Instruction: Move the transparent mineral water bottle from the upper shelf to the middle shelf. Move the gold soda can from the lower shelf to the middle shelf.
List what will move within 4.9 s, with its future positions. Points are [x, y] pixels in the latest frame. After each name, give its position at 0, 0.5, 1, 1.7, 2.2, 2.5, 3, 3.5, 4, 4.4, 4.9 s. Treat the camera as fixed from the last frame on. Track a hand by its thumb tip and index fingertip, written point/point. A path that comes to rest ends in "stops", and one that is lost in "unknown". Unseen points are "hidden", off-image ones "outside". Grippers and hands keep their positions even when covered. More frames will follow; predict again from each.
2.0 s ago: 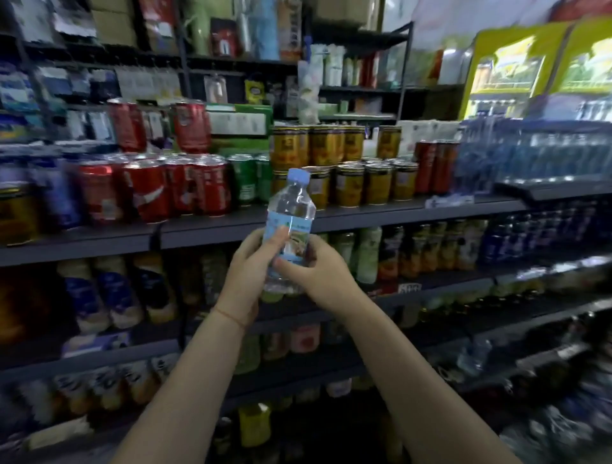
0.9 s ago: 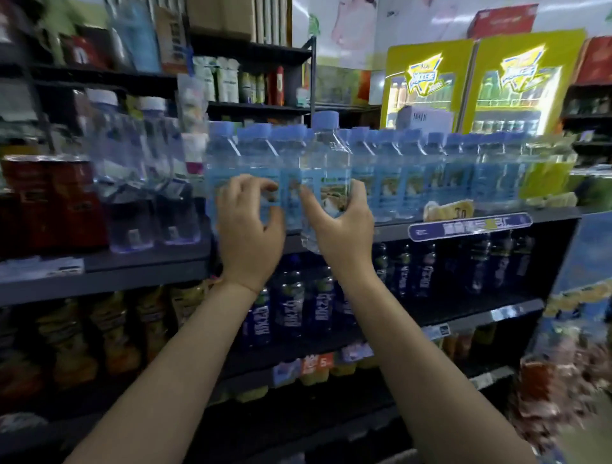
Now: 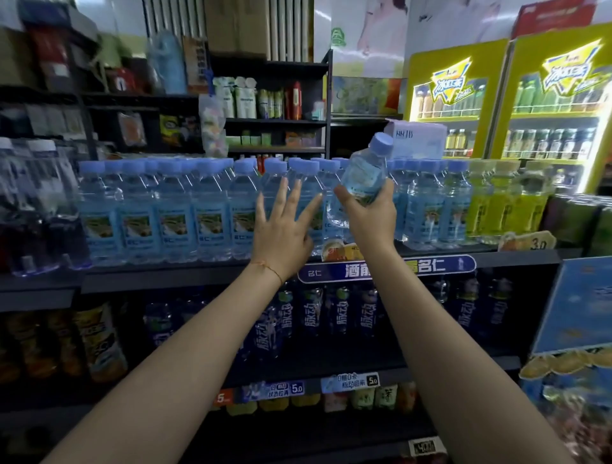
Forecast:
clear water bottle with light blue label: [363, 180] [340, 204] [337, 206] hidden hidden hidden hidden hidden hidden hidden hidden
left hand: [313, 232]/[319, 189] [304, 236]/[314, 194] [299, 234]/[301, 200] outside outside outside outside outside outside outside outside
right hand: [337, 185]/[364, 182] [326, 208]/[351, 212] [323, 218]/[349, 193] outside outside outside outside outside outside outside outside

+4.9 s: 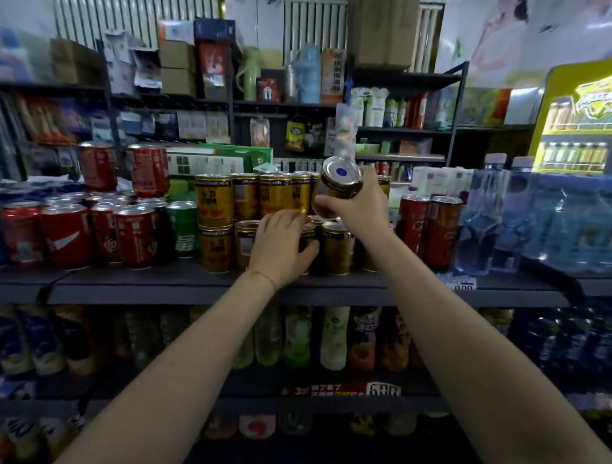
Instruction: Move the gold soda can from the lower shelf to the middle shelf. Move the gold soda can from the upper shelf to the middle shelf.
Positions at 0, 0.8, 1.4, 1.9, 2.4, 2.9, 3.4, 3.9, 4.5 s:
gold soda can: [337, 187] [318, 197] stops
gold soda can: outside outside outside outside outside outside outside outside [277, 206]
left hand: [316, 239]/[307, 219] [312, 241]/[305, 233] [178, 264]/[186, 270] outside outside outside outside outside [240, 237]/[246, 232]
right hand: [315, 196]/[348, 173] [302, 198]/[333, 189] [203, 248]/[201, 264] outside outside outside outside outside [257, 232]/[293, 180]

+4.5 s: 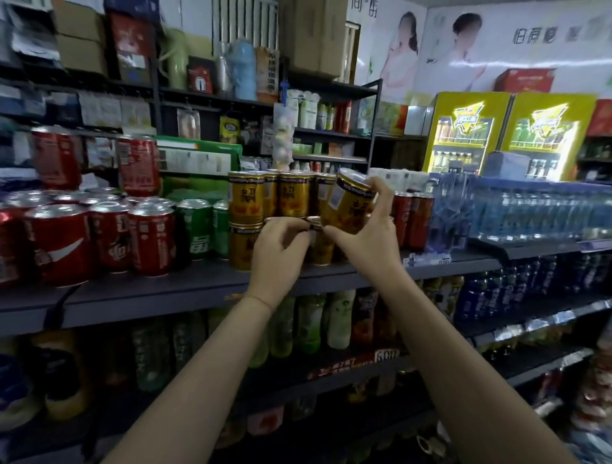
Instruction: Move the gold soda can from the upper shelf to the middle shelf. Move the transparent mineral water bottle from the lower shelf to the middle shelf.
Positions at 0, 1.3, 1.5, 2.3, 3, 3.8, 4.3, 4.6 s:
gold soda can: [346, 202] [353, 190] [352, 190] [366, 190] hidden hidden hidden hidden
left hand: [304, 232]/[310, 227] [354, 217]/[345, 228] [353, 217]/[344, 229] [356, 220]/[344, 228] [169, 418]/[169, 436] outside outside outside
right hand: [325, 226]/[364, 179] [346, 205]/[354, 173] [345, 203]/[351, 170] [356, 189]/[361, 170] [187, 414]/[189, 430] outside outside outside

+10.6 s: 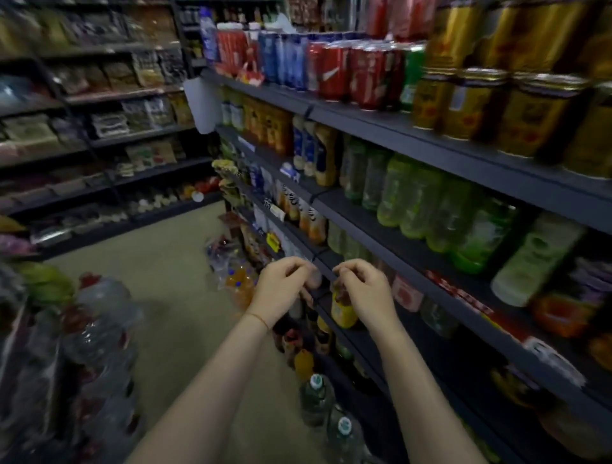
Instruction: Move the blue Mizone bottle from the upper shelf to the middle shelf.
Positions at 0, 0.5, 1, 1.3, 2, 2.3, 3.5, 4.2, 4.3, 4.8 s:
blue Mizone bottle: [208, 36] [208, 36] [208, 36] [208, 36] [202, 36] [180, 32] [319, 173] hidden hidden hidden
left hand: [305, 267]/[316, 276] [208, 177]/[216, 178] [192, 112]/[196, 109] [194, 79]/[196, 73] [196, 42]/[206, 43] [182, 39]/[185, 37] [316, 152]/[340, 166] outside unknown
right hand: [344, 271]/[334, 276] [238, 178]/[231, 180] [206, 111]/[205, 108] [203, 71]/[203, 65] [202, 48]/[216, 40] [181, 46]/[195, 34] [315, 199]/[339, 187] unknown

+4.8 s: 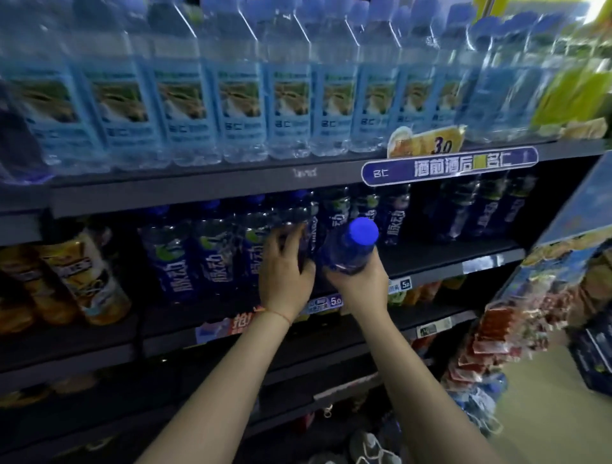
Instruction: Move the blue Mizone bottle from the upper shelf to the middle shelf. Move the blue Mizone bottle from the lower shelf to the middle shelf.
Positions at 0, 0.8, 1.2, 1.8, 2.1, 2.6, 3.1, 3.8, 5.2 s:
blue Mizone bottle: [346, 247] [352, 224] [339, 240] hidden hidden hidden hidden hidden hidden
left hand: [307, 259]/[304, 224] [326, 265]/[309, 230] [200, 384]/[216, 384] outside unknown
right hand: [324, 267]/[348, 242] [344, 252]/[349, 234] [229, 353]/[231, 367] outside outside outside outside outside outside

